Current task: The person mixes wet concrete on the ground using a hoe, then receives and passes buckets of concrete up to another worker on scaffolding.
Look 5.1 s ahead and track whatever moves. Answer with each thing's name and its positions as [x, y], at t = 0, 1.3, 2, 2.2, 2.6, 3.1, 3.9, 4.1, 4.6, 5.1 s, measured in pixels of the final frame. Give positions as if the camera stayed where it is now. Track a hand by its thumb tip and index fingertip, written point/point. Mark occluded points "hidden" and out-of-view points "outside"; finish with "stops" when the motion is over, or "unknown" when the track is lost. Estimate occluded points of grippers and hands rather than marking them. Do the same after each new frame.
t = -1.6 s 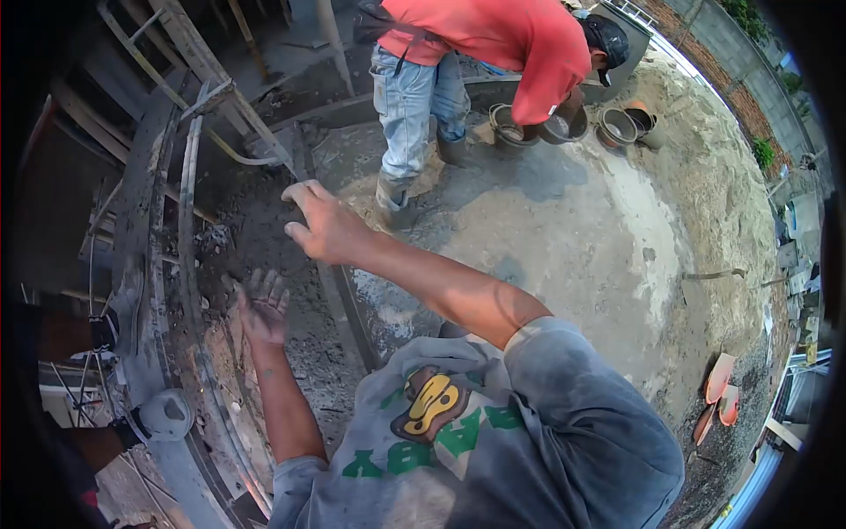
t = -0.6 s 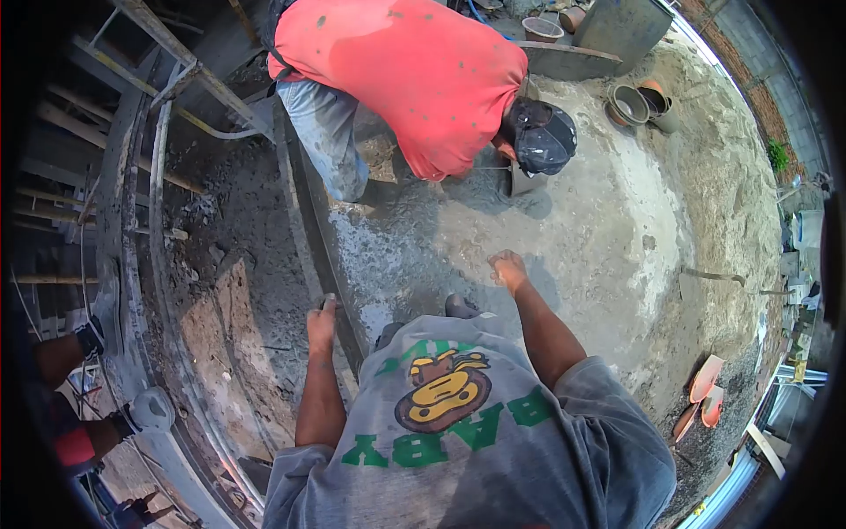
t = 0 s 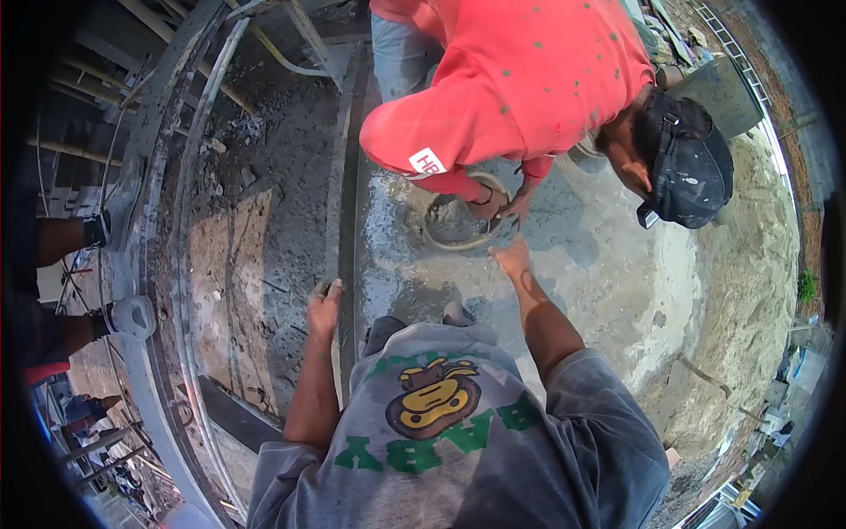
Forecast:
gray cement-coated bucket: [464, 212] [127, 163] hidden hidden hidden hidden hidden hidden hidden hidden
gray cement-coated bucket: [580, 175] [580, 175] [580, 175] [580, 175] [580, 175] [473, 178] [302, 202] [244, 240] [82, 263] [57, 163]
left hand: [337, 281]/[340, 287] [147, 227]/[154, 198] [255, 237]/[268, 235] [280, 247]/[290, 249] [373, 213]/[376, 216] [334, 268]/[335, 273] [316, 278]/[324, 283] [325, 267]/[338, 274] [170, 239]/[189, 202] [174, 190]/[198, 171]

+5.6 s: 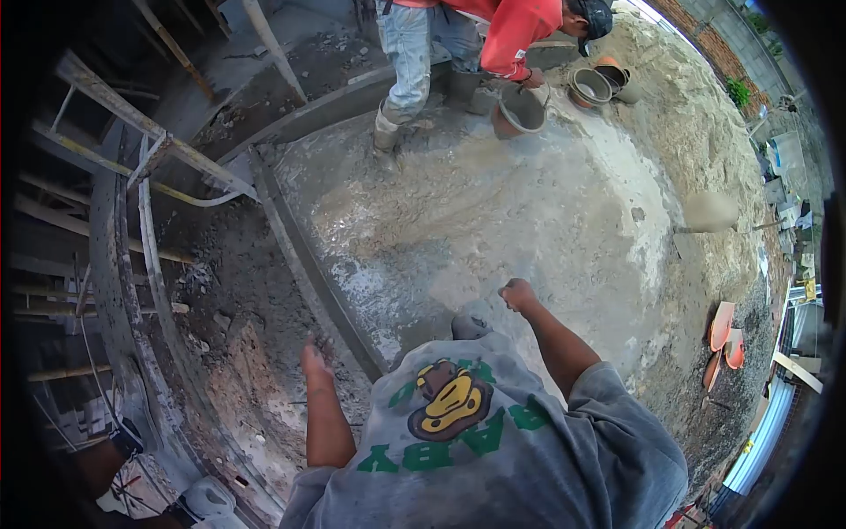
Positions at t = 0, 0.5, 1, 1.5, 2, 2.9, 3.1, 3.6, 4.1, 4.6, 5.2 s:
cement-stained orange bucket: [518, 112] [518, 112] [518, 112] [518, 112] [229, 246] [55, 391] hidden hidden hidden hidden hidden
left hand: [308, 332]/[318, 332] [379, 280]/[382, 283] [303, 377]/[310, 375] [311, 348]/[315, 348] [297, 329]/[319, 321] [114, 403]/[108, 348] [204, 365]/[217, 343] [303, 362]/[308, 363] [422, 305]/[417, 305] [371, 345]/[371, 346] [366, 341]/[359, 340]
right hand: [500, 290]/[504, 294] [510, 270]/[510, 271] [444, 298]/[448, 300] [391, 216]/[418, 199] [189, 192]/[204, 214] unknown

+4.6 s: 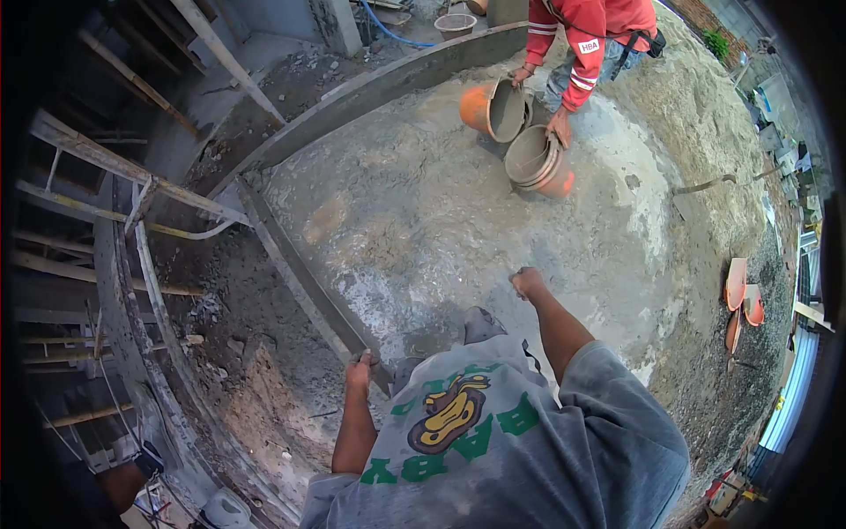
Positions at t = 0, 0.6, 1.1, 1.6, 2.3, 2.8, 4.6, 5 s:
left hand: [364, 348]/[366, 350] [360, 345]/[354, 345] [411, 282]/[408, 287] [408, 284]/[405, 288] [372, 328]/[373, 332] [351, 371]/[353, 371] [136, 371]/[137, 345] [277, 309]/[294, 305]
right hand: [512, 278]/[515, 284] [523, 317]/[524, 322] [534, 283]/[536, 288] [543, 256]/[543, 262] [493, 245]/[497, 249] [392, 269]/[404, 255] [50, 321]/[49, 296] [404, 260]/[414, 260]

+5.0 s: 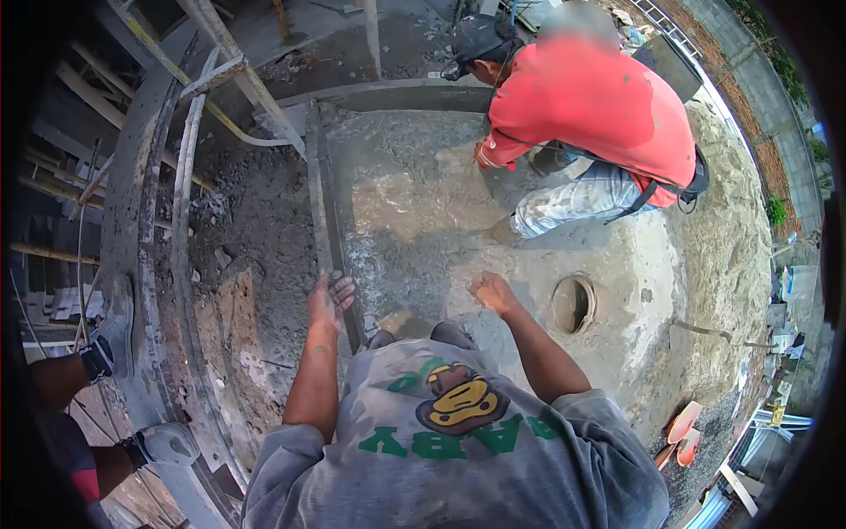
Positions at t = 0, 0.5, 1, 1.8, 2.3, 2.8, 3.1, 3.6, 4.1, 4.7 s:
gray cement-coated bucket: [499, 169] [499, 169] [499, 169] [139, 288] [31, 298] hidden hidden hidden hidden hidden
left hand: [322, 271]/[338, 275] [393, 280]/[394, 284] [328, 312]/[335, 314] [219, 272]/[243, 239] [98, 300]/[95, 258] [326, 268]/[333, 272] [422, 240]/[423, 241] [423, 258]/[422, 263] [423, 252]/[422, 257] [416, 260]/[413, 267]
right hand: [467, 287]/[472, 290] [483, 291]/[489, 289] [440, 192]/[454, 193] unknown

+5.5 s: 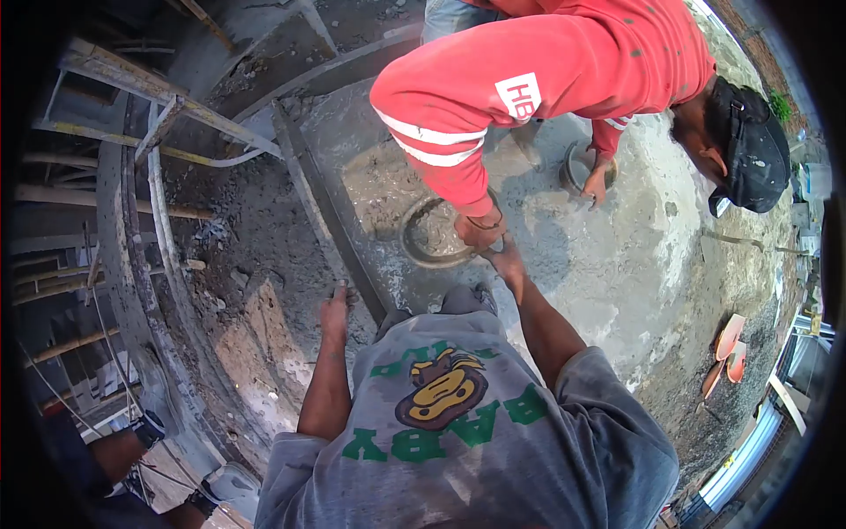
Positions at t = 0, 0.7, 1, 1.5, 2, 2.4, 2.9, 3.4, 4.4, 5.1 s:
dark cement-coated bucket: [442, 231] [180, 403] [124, 401] [49, 388] hidden hidden hidden hidden hidden hidden
cement-stained orange bucket: [587, 169] [587, 169] [587, 169] [587, 169] [587, 169] [587, 169] [587, 169] [587, 169] [118, 340] hidden
left hand: [342, 282]/[347, 284] [309, 299]/[330, 288] [184, 367]/[178, 324] [126, 323]/[130, 297] [347, 259]/[355, 258] [406, 255]/[408, 256] [341, 284]/[346, 284] [322, 296]/[328, 297] [155, 344]/[152, 307] [228, 311]/[240, 297]
right hand: [481, 244]/[488, 237] [112, 338]/[139, 360] unknown

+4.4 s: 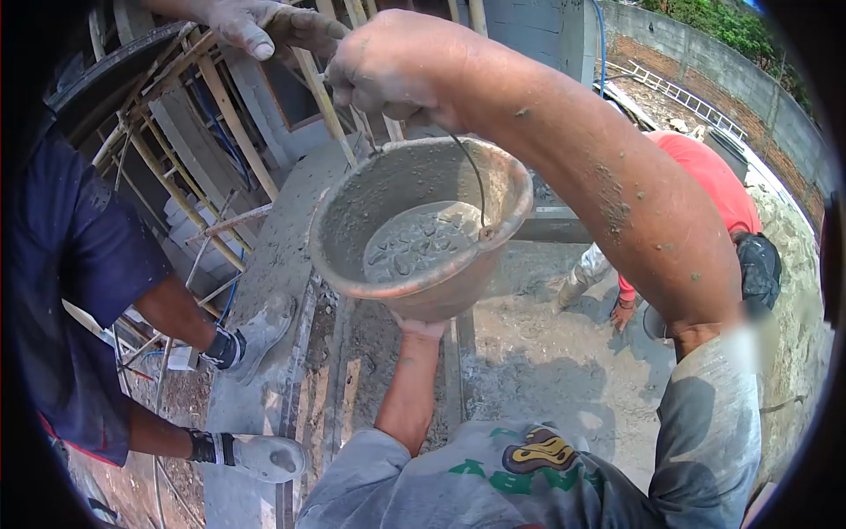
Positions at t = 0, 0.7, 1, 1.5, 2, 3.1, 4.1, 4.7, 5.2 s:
cement-stained reddish bucket: [671, 319] [671, 319] [671, 319] [671, 319] [621, 343] [344, 242] hidden hidden hidden
left hand: [385, 276]/[413, 253] [395, 325]/[407, 324] [444, 356]/[449, 357] [494, 360]/[497, 362] [468, 384]/[471, 386] [319, 297]/[340, 252] [484, 346]/[474, 347] [528, 370]/[523, 373] [534, 372]/[530, 376]
right hand: [340, 97]/[338, 105] [525, 346]/[527, 339] [595, 409]/[594, 413] [604, 399]/[603, 404] [658, 310]/[661, 308] [283, 78]/[305, 88] [620, 452]/[619, 458] [630, 438]/[629, 443] [612, 457]/[610, 462]

